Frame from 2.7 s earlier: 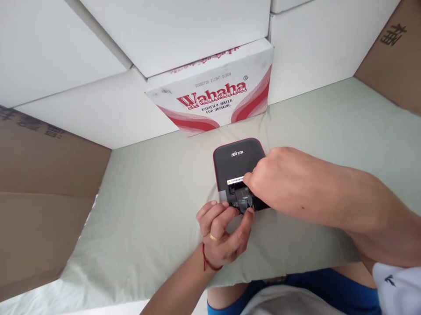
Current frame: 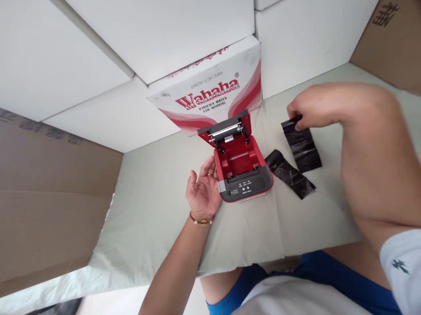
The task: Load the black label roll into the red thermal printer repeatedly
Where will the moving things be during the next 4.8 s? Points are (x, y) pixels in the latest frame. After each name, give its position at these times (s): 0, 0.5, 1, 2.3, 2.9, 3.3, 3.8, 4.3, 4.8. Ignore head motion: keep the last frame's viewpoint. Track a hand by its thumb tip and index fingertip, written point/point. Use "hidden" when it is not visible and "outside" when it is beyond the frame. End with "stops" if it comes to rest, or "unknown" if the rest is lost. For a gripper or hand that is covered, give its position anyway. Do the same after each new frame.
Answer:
black label roll: (298, 138) (275, 139) stops
black label roll: (285, 171) (286, 176) (263, 178) (244, 185) (239, 183) (239, 183) (239, 183) (239, 170) (291, 176)
left hand: (192, 167)/(212, 158) (196, 169)/(213, 163) (198, 172)/(210, 166) (243, 204)/(255, 192) (224, 195)/(212, 177) (219, 182)/(208, 157) (222, 183)/(209, 152) (222, 184)/(213, 154) (224, 181)/(216, 154)
right hand: (288, 124)/(292, 122) (262, 156)/(256, 147) (267, 155)/(262, 146) (263, 162)/(265, 171) (260, 164)/(264, 174) unknown

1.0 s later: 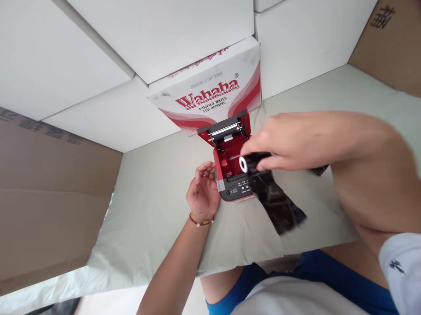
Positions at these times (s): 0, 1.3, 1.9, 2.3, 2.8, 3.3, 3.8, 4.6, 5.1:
red thermal printer with black lid: (236, 163) (240, 164) (239, 166) (239, 166) (239, 163) (245, 161) stops
black label roll: (319, 170) (319, 170) (319, 170) (319, 170) (319, 170) (319, 170) (319, 170) (284, 154) (264, 174)
black label roll: (262, 177) (243, 184) (237, 182) (237, 182) (237, 182) (237, 169) (288, 175) (270, 215) (270, 215)
left hand: (197, 172)/(209, 165) (241, 203)/(253, 191) (223, 194)/(211, 176) (218, 181)/(207, 157) (221, 182)/(208, 152) (221, 183)/(212, 153) (222, 180)/(215, 153) stops
right hand: (265, 154)/(260, 145) (261, 162)/(264, 170) (259, 164)/(263, 173) unknown

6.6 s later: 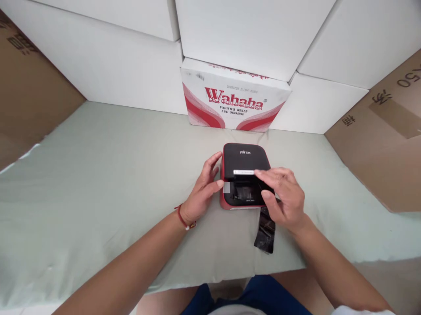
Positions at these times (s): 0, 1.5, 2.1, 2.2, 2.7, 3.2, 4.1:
black label roll: (245, 192) (245, 192) (250, 181) (249, 182) (246, 182) (244, 175) (292, 208)
right hand: (264, 188)/(255, 172) (258, 208)/(245, 199) (247, 169)/(244, 166) (247, 170)/(245, 167) (254, 165)/(245, 165) (250, 171)/(241, 165) (298, 186)/(298, 187)

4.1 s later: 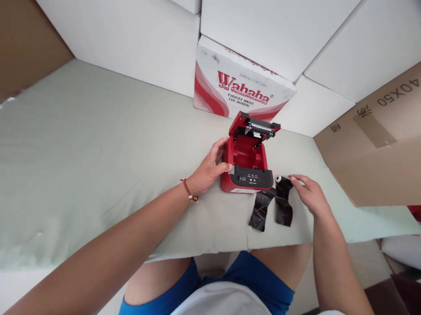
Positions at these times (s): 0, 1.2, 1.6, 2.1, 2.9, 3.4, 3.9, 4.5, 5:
black label roll: (262, 207) (246, 159) (245, 162) (245, 162) (250, 177) (250, 177) (250, 177) (246, 164) (294, 164)
left hand: (233, 166)/(232, 138) (234, 167)/(231, 139) (230, 167)/(231, 143) (244, 192)/(261, 185) (242, 189)/(255, 189) (235, 172)/(230, 139) (232, 170)/(224, 131) (235, 166)/(229, 136) (231, 153)/(227, 141)
right hand: (290, 177)/(289, 179) (250, 154)/(241, 146) (259, 144)/(253, 144) (268, 138)/(264, 121) (267, 171)/(254, 171) (276, 192)/(256, 184) (273, 188)/(257, 185) (250, 158)/(245, 157) (297, 167)/(290, 160)

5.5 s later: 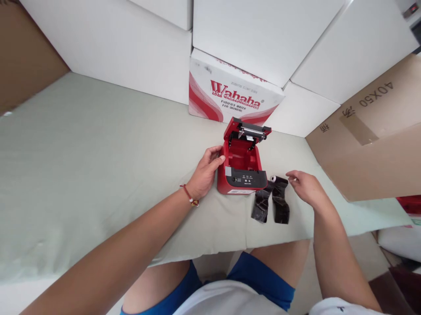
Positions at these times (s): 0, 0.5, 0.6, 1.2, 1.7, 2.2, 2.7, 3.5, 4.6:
black label roll: (280, 194) (308, 173) (293, 176) (248, 168) (243, 164) (245, 176) (245, 176) (245, 176) (268, 168)
left hand: (226, 155)/(224, 148) (226, 155)/(224, 148) (226, 155)/(224, 148) (225, 155)/(223, 149) (242, 190)/(249, 179) (241, 187)/(251, 184) (239, 186)/(250, 185) (228, 169)/(219, 139) (229, 170)/(225, 142)
right hand: (289, 179)/(283, 174) (308, 178)/(298, 168) (299, 178)/(286, 168) (247, 159)/(237, 153) (242, 158)/(236, 152) (258, 137)/(253, 124) (267, 168)/(253, 167) (260, 183)/(245, 179) (273, 164)/(270, 162)

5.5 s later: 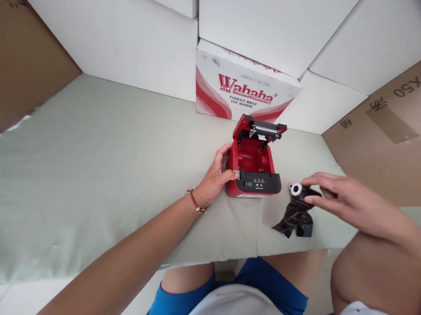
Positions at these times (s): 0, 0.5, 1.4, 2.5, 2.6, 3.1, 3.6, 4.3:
black label roll: (298, 201) (253, 165) (249, 164) (256, 183) (255, 183) (259, 182) (259, 182) (249, 168)
left hand: (240, 173)/(235, 144) (239, 174)/(234, 145) (255, 200)/(265, 190) (258, 206)/(270, 204) (260, 207)/(269, 204) (254, 203)/(269, 197) (238, 169)/(228, 138) (234, 171)/(229, 149)
right hand: (300, 194)/(293, 187) (255, 158)/(251, 152) (273, 127)/(270, 114) (281, 175)/(258, 167) (280, 178)/(258, 168) (281, 183)/(259, 173) (276, 197)/(259, 188) (259, 160)/(251, 160)

